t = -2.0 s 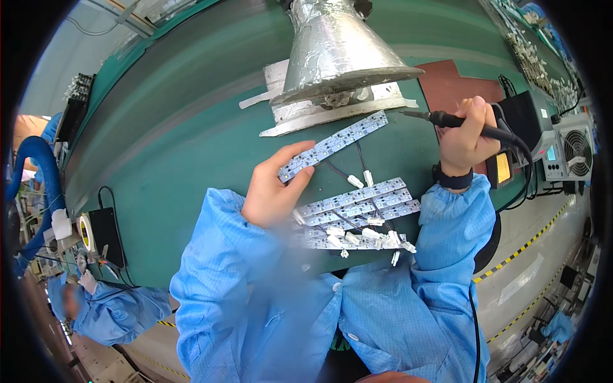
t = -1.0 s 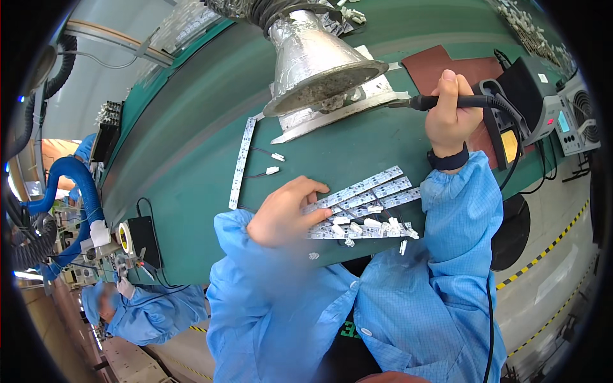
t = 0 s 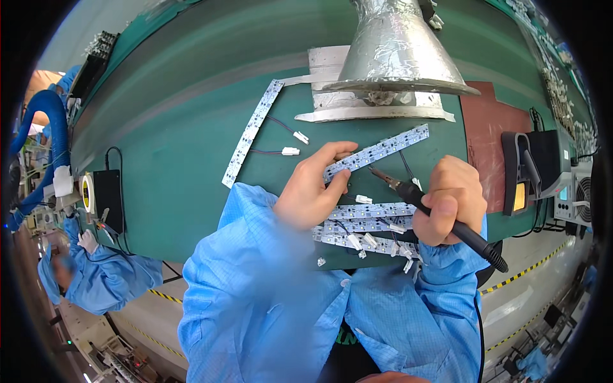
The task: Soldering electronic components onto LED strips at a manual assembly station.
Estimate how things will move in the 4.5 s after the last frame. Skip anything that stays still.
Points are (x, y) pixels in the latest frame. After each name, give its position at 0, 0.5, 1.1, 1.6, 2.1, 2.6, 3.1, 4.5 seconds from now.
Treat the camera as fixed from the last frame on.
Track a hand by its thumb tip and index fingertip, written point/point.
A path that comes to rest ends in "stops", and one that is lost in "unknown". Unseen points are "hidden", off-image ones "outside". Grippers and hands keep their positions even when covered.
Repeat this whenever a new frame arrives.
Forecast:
black soldering iron: (431, 206) (418, 205) (416, 207) (457, 179) (455, 176) (486, 163) (499, 165) (454, 179)
LED strip with white connectors: (376, 152) (377, 152) (376, 151) (377, 153) (376, 152) (371, 153) (374, 149) (379, 139)
left hand: (346, 175)/(353, 148) (344, 174)/(352, 147) (344, 175)/(352, 148) (346, 179)/(356, 151) (345, 179)/(355, 152) (340, 177)/(345, 147) (373, 159)/(367, 141) (387, 149)/(384, 140)
right hand: (443, 192)/(437, 199) (418, 190)/(418, 196) (416, 191)/(417, 195) (471, 159)/(458, 170) (466, 153)/(457, 167) (516, 145)/(497, 163) (528, 149)/(506, 164) (470, 165)/(463, 174)

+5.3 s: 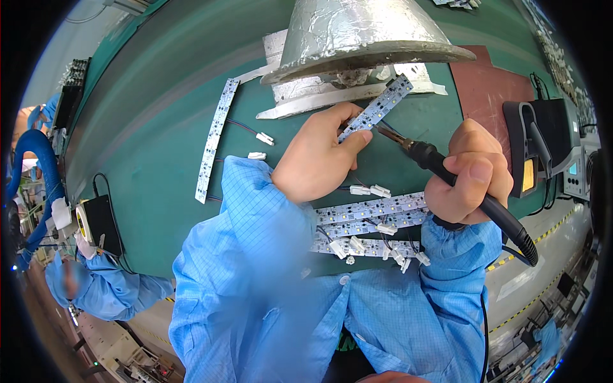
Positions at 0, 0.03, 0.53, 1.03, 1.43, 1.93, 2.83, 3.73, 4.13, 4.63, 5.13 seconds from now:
black soldering iron: (448, 172) (448, 172) (457, 175) (443, 170) (442, 171) (442, 172) (488, 145) (453, 153) (454, 154) (490, 130) (489, 127)
LED strip with white connectors: (357, 125) (357, 125) (358, 125) (357, 125) (358, 126) (357, 126) (334, 144) (327, 146) (328, 147) (314, 150) (199, 123)
left hand: (368, 136)/(365, 128) (368, 136)/(365, 128) (369, 134)/(365, 126) (369, 134)/(365, 126) (369, 135)/(366, 125) (369, 135)/(366, 125) (333, 157)/(333, 129) (322, 160)/(325, 137) (322, 160)/(325, 137) (308, 164)/(308, 138) (211, 140)/(196, 123)
right hand: (468, 153)/(459, 162) (467, 153)/(459, 163) (491, 168)/(468, 163) (462, 156)/(456, 160) (476, 163)/(454, 160) (474, 163)/(453, 160) (528, 133)/(499, 146) (465, 121)/(455, 143) (464, 123)/(455, 143) (528, 111)/(506, 132) (517, 104)/(498, 120)

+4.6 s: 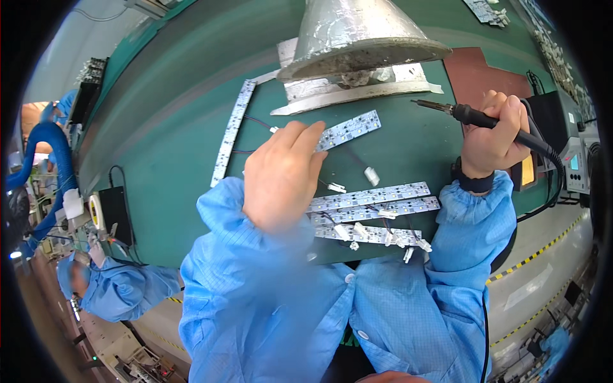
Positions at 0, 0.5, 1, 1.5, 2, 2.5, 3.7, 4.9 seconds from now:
black soldering iron: (481, 120) (481, 118) (479, 116) (498, 125) (420, 182) (401, 178) (446, 148) (446, 144)
LED strip with white connectors: (324, 141) (221, 116) (220, 124) stops
LED strip with white connectors: (369, 196) (369, 196) (375, 198) (363, 133) (361, 132) stops
left hand: (318, 155)/(319, 131) (232, 133)/(218, 117) (329, 206)/(333, 181) (338, 164)/(340, 139) (334, 159)/(340, 136) (334, 159)/(340, 135) (337, 165)/(339, 136) (336, 163)/(340, 136)
right hand: (514, 99)/(497, 120) (505, 94)/(489, 111) (505, 91)/(490, 109) (532, 113)/(509, 126) (441, 169)/(431, 172) (411, 164)/(412, 168) (465, 120)/(452, 140) (462, 113)/(452, 136)

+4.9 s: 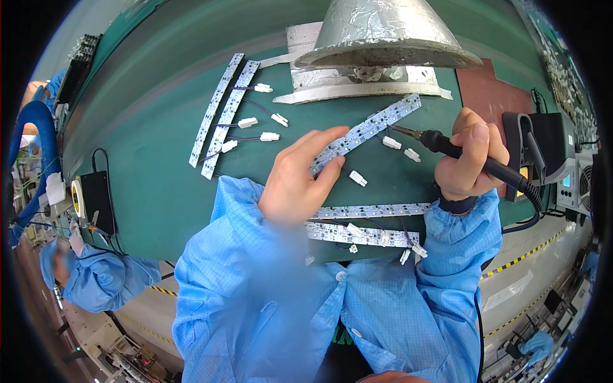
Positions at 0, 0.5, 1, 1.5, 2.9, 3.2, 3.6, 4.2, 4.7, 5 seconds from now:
black soldering iron: (456, 151) (473, 141) (477, 131) (475, 132) (491, 123) (491, 124) (496, 124) (507, 135) (448, 186) (418, 193)
LED strip with white connectors: (367, 130) (356, 133) (357, 133) (357, 133) (199, 112) stops
LED strip with white connectors: (372, 211) (372, 211) (372, 211) (372, 211) (372, 211) (372, 211) (377, 205) (360, 122) (363, 128) (365, 130)
left hand: (338, 160)/(343, 131) (329, 164)/(330, 136) (328, 163)/(329, 136) (328, 164)/(329, 137) (188, 143)/(179, 123) (322, 232)/(327, 200) (348, 221)/(354, 196) (334, 150)/(336, 130) (334, 155)/(335, 130) (334, 156)/(338, 131)
right hand: (476, 124)/(461, 144) (508, 118)/(486, 136) (499, 106)/(481, 119) (494, 108)/(476, 122) (518, 103)/(499, 117) (518, 104)/(500, 119) (520, 104)/(503, 119) (537, 122)/(518, 139) (483, 174)/(460, 175) (435, 187)/(428, 184)

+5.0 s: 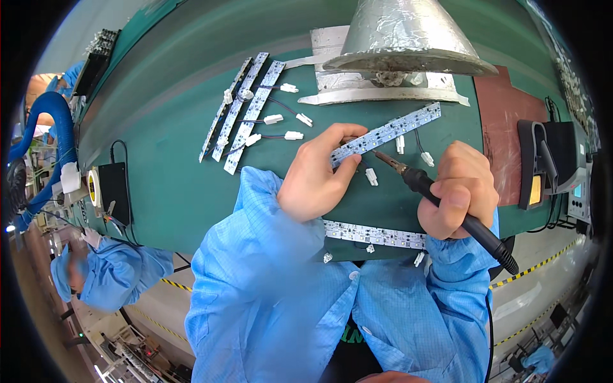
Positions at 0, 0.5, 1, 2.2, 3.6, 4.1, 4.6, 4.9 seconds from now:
black soldering iron: (437, 195) (430, 195) (423, 195) (469, 161) (496, 139) (495, 137) (502, 137) (510, 132)

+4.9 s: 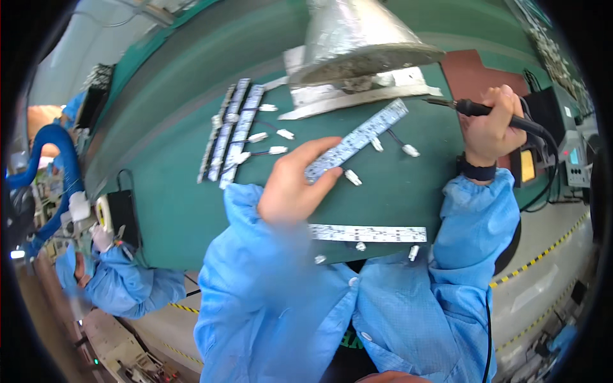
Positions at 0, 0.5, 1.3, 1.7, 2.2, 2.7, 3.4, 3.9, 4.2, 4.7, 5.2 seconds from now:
black soldering iron: (484, 111) (483, 109) (482, 108) (482, 109) (483, 107) (480, 108) (480, 108) (491, 118) (461, 146) (407, 186) (399, 191)
LED strip with white connectors: (357, 140) (275, 174) (281, 167) (242, 173) (212, 133) stops
LED strip with white connectors: (367, 234) (367, 234) (367, 234) (367, 234) (367, 234) (367, 234) (369, 231) (362, 146) (356, 137) stops
left hand: (333, 171)/(334, 143) (265, 206)/(257, 181) (274, 194)/(265, 170) (245, 199)/(233, 173) (203, 136)/(202, 125) (192, 148)/(194, 135) (339, 245)/(339, 215) (343, 182)/(344, 160) (333, 168)/(338, 146) stops
right hand: (503, 89)/(489, 101) (500, 86)/(486, 103) (498, 84)/(485, 101) (499, 84)/(486, 102) (497, 84)/(485, 101) (496, 84)/(485, 102) (500, 82)/(485, 99) (516, 95)/(501, 115) (496, 128)/(476, 146) (432, 179)/(427, 180) (429, 190)/(421, 188)

